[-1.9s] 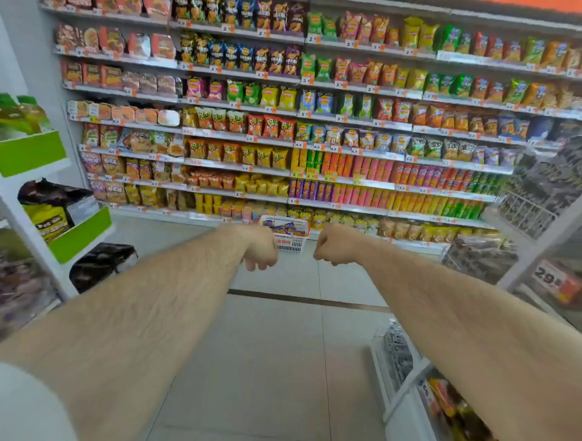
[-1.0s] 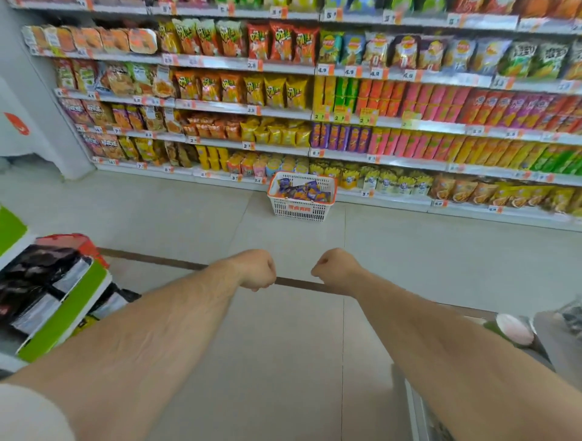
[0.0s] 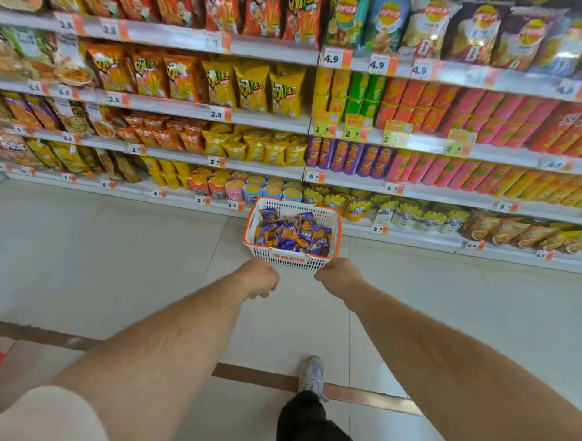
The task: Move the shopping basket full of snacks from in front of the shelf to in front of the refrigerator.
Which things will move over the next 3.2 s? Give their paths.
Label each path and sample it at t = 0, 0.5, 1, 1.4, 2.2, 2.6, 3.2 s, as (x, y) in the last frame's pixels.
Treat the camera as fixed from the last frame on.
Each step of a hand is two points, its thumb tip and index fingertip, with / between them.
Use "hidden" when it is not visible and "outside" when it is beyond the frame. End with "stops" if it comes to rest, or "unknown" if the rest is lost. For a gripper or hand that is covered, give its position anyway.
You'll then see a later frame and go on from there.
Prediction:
left hand: (272, 281)/(277, 284) (300, 214)/(302, 216) (304, 205)/(306, 206) (314, 224)/(316, 226) (275, 213)/(267, 211) (263, 219)/(245, 214) (290, 207)/(288, 207)
right hand: (320, 275)/(321, 277) (339, 216)/(341, 217) (330, 215)/(332, 216) (328, 230)/(334, 236) (296, 212)/(296, 212) (288, 215)/(286, 216) (293, 209)/(297, 212)

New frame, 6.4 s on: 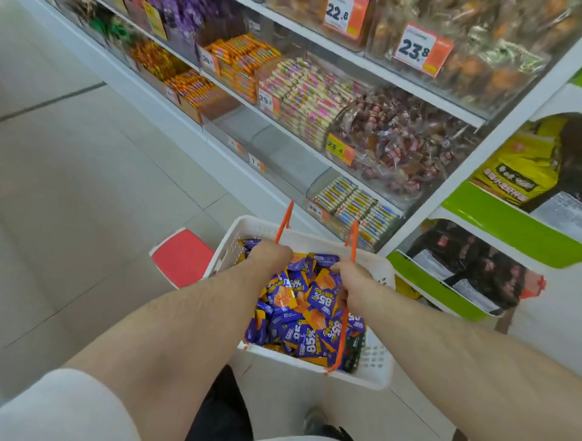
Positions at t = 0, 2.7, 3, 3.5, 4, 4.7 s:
white shopping basket with orange handles: (300, 305) (221, 203) (222, 203) (223, 210) stops
red and white step stool: (183, 258) (183, 258) (183, 258) (183, 258) (178, 259) (164, 264)
left hand: (285, 256)/(280, 257) (212, 181)/(210, 184) (204, 177)/(206, 178) (204, 183)/(205, 176) (199, 217)/(204, 220) (200, 223)/(196, 226)
right hand: (328, 269)/(331, 274) (222, 200)/(225, 200) (232, 211)/(238, 213) (236, 217)/(250, 222) (187, 236)/(191, 244) (182, 236)/(186, 243)

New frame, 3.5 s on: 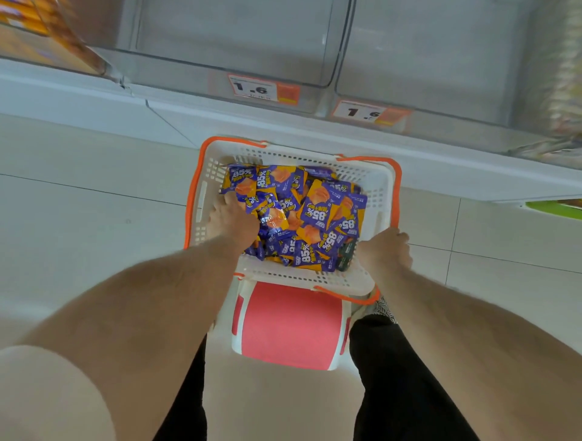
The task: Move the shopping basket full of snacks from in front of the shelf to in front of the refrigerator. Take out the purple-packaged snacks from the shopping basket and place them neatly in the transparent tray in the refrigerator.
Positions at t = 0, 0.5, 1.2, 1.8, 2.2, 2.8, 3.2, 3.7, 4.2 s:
red and white step stool: (291, 326) (288, 330) (281, 354) hidden hidden hidden hidden hidden hidden
purple snack packet: (316, 206) (316, 206) (316, 206) (318, 207) (319, 208) (308, 195) (312, 140) (363, 104) (406, 14)
left hand: (247, 216)/(229, 194) (275, 266)/(278, 257) (279, 269)/(273, 273) (291, 178)/(293, 179) (299, 185)/(303, 181) (304, 176)/(302, 178) (290, 142)/(288, 124) (350, 99)/(331, 99) outside
right hand: (364, 244)/(391, 234) (292, 312)/(300, 312) (283, 316)/(291, 315) (316, 192)/(344, 192) (320, 198)/(335, 198) (303, 189)/(319, 162) (333, 165)/(356, 172) (366, 114)/(388, 84) (397, 20)/(414, 5)

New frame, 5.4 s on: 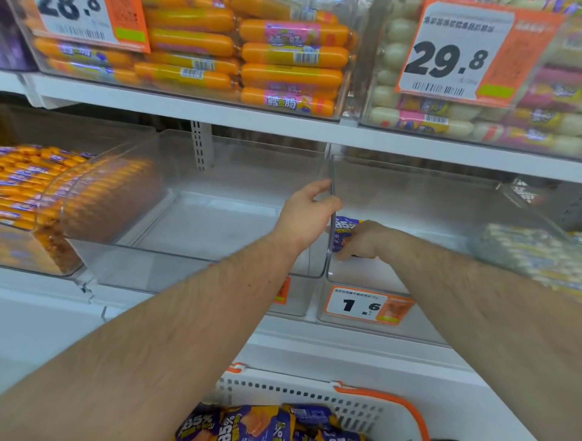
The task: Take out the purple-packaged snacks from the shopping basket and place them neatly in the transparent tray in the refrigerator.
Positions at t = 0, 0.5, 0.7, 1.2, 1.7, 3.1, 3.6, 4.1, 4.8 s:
purple snack packet: outside outside outside outside outside (415, 248) (397, 241) (389, 243) (396, 247)
left hand: (337, 200)/(331, 178) (348, 219)/(355, 203) (332, 332)/(335, 332) (294, 401)/(304, 409) (304, 403)/(315, 397) (338, 229)/(333, 185) (341, 232)/(341, 194) (344, 230)/(342, 194) (351, 263)/(351, 220)
right hand: (336, 259)/(350, 251) (351, 227)/(357, 238) (346, 282)/(351, 287) outside outside (415, 252)/(426, 254) (402, 264)/(394, 250) (398, 270)/(380, 248) (401, 274)/(398, 267)

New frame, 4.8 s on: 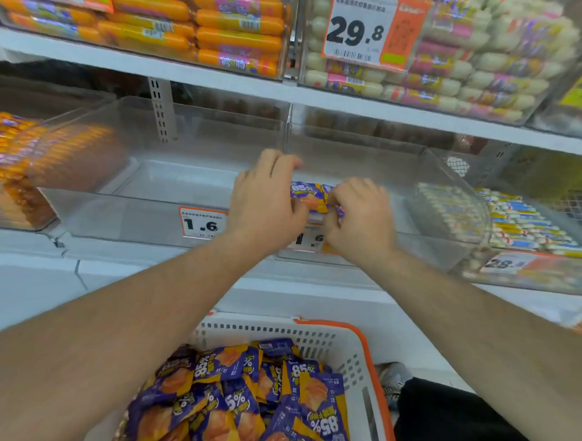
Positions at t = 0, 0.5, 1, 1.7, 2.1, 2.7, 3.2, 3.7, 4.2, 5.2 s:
purple snack packet: (301, 373) (296, 384) (297, 387) (300, 304) (327, 217) (378, 186) (392, 224) (381, 207) stops
left hand: (295, 199)/(296, 166) (257, 342)/(269, 322) (267, 364)/(274, 344) (276, 311)/(277, 302) (305, 210)/(299, 198) (327, 176)/(314, 141) (317, 187)/(305, 161) (315, 188)/(304, 160) (315, 189)/(304, 162) (276, 288)/(279, 270)
right hand: (335, 207)/(334, 203) (313, 378)/(305, 371) (307, 391)/(312, 381) (330, 299)/(339, 273) (329, 282)/(340, 212) (360, 195)/(392, 169) (377, 229)/(397, 230) (369, 223)/(377, 214) (368, 222)/(376, 214) (302, 275)/(306, 280)

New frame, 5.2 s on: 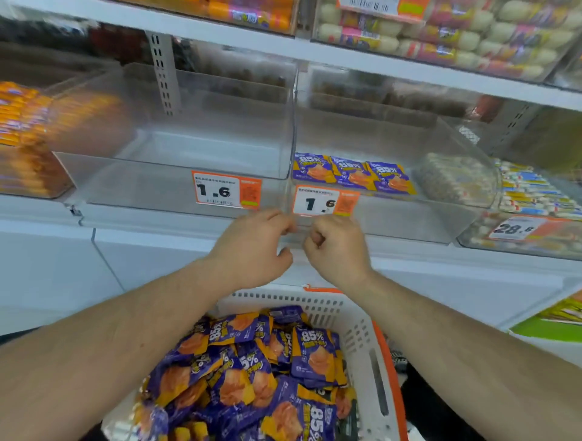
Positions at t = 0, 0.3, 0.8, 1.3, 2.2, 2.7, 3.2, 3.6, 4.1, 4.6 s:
purple snack packet: (314, 353) (314, 353) (310, 351) (304, 320) (310, 214) (335, 163) (318, 205) (315, 205) (302, 219) (302, 219)
left hand: (289, 249)/(291, 233) (270, 290)/(276, 275) (275, 299)/(282, 286) (272, 297)/(274, 270) (281, 185)/(277, 166) (279, 214)/(291, 167) (276, 217)/(290, 167) (276, 217)/(290, 167) (279, 280)/(289, 269) (265, 313)/(256, 313)
right hand: (314, 238)/(318, 242) (312, 309)/(313, 312) (305, 357)/(331, 336) (309, 335)/(305, 324) (331, 219)/(329, 209) (346, 161)/(340, 158) (321, 197)/(325, 200) (318, 189)/(325, 190) (321, 202)/(319, 194) (298, 370)/(323, 360)

